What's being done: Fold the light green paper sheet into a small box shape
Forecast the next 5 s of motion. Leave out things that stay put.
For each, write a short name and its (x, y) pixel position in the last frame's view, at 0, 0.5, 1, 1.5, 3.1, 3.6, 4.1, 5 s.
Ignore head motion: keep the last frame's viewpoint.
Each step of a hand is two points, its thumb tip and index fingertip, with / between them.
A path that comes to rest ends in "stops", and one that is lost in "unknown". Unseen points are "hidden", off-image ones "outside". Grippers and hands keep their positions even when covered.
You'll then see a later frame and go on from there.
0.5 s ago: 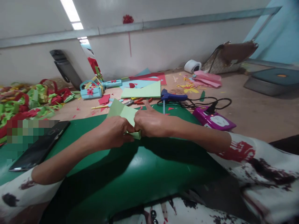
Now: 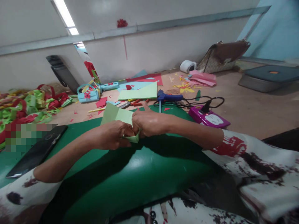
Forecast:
left hand: (131, 143)/(126, 145) (132, 144)/(132, 146) (132, 143)/(132, 147) (132, 141)/(129, 145) (129, 149)/(124, 154) (132, 146)/(130, 150) unknown
right hand: (145, 133)/(144, 136) (143, 137)/(142, 141) (143, 137)/(142, 141) (144, 134)/(142, 138) (143, 131)/(139, 139) (142, 140)/(142, 143) (141, 138)/(141, 142) (143, 124)/(144, 128)

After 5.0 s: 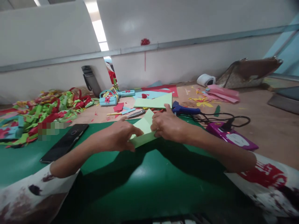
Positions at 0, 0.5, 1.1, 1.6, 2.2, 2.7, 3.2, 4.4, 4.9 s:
light green creased paper sheet: (144, 128) (142, 128) (142, 129) (141, 119) (146, 122) (145, 125) (149, 128) hidden (147, 123)
left hand: (134, 149)/(142, 140) (135, 142)/(137, 144) (134, 140)/(136, 141) (134, 134)/(132, 139) (132, 157)/(136, 153) (133, 156)/(135, 153) (135, 156)/(137, 153) (133, 146)/(134, 145) (133, 149)/(136, 149)
right hand: (158, 133)/(160, 137) (150, 133)/(154, 137) (144, 131)/(151, 137) (145, 139)/(146, 141) (147, 147)/(142, 138) (151, 142)/(155, 151) (158, 147)/(158, 154) unknown

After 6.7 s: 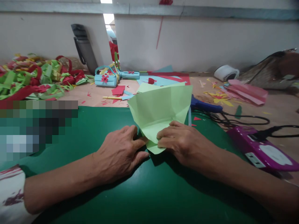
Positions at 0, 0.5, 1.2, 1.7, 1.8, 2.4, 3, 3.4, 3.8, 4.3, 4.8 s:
left hand: (148, 152)/(144, 147) (148, 152)/(141, 147) (150, 154)/(144, 146) (152, 156)/(145, 146) (152, 156)/(146, 145) (158, 162)/(154, 145) (161, 165)/(156, 148) (161, 164)/(155, 151) (158, 161)/(155, 153) (150, 156)/(149, 154) (148, 154)/(147, 155)
right hand: (164, 140)/(163, 151) (164, 141)/(165, 151) (160, 149)/(162, 149) unknown

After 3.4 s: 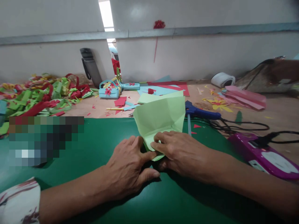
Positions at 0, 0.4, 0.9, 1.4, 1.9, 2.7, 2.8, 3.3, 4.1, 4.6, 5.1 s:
left hand: (162, 174)/(157, 161) (159, 170)/(157, 163) (152, 165)/(151, 163) (149, 164)/(148, 165) (150, 166)/(149, 164) (147, 164)/(143, 165) (146, 164)/(142, 165) (147, 166)/(143, 164) (148, 174)/(146, 166) (149, 181)/(149, 167) (149, 180)/(148, 162)
right hand: (158, 163)/(157, 157) (156, 165)/(156, 155) (156, 170)/(153, 152) (154, 173)/(149, 150) (168, 176)/(158, 155) (166, 161)/(171, 163) (161, 155)/(167, 160) (160, 148)/(162, 154) (161, 151)/(160, 158) (166, 151)/(162, 160) (166, 151)/(160, 162)

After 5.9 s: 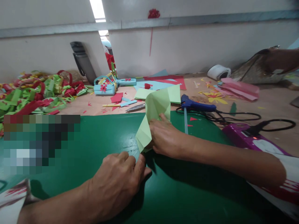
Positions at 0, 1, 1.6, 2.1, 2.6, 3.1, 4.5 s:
light green creased paper sheet: (152, 118) (153, 121) (152, 121) (152, 121) (152, 121) (152, 121) (151, 129)
left hand: (147, 170)/(141, 164) (154, 171)/(145, 158) (153, 169)/(144, 160) (152, 168)/(143, 161) (149, 170)/(142, 162) (185, 195)/(165, 148) (165, 164)/(159, 145)
right hand: (155, 142)/(148, 142) (169, 151)/(156, 146) (176, 147)/(157, 141) (164, 152)/(149, 148) (175, 147)/(159, 144) (170, 149)/(166, 150) (191, 144)/(182, 146)

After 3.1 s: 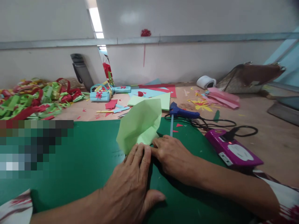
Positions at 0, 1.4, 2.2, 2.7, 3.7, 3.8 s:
light green creased paper sheet: (139, 126) (139, 134) (140, 132) (143, 134) (142, 131) (142, 131)
left hand: (163, 196)/(150, 152) (149, 167)/(146, 149) (168, 185)/(152, 149) (157, 183)/(142, 156) (159, 184)/(143, 153) (158, 183)/(143, 154)
right hand: (154, 153)/(152, 154) (173, 148)/(166, 150) (169, 155)/(168, 158) (159, 160)/(152, 156) (154, 157)/(151, 154) (151, 155)/(148, 153)

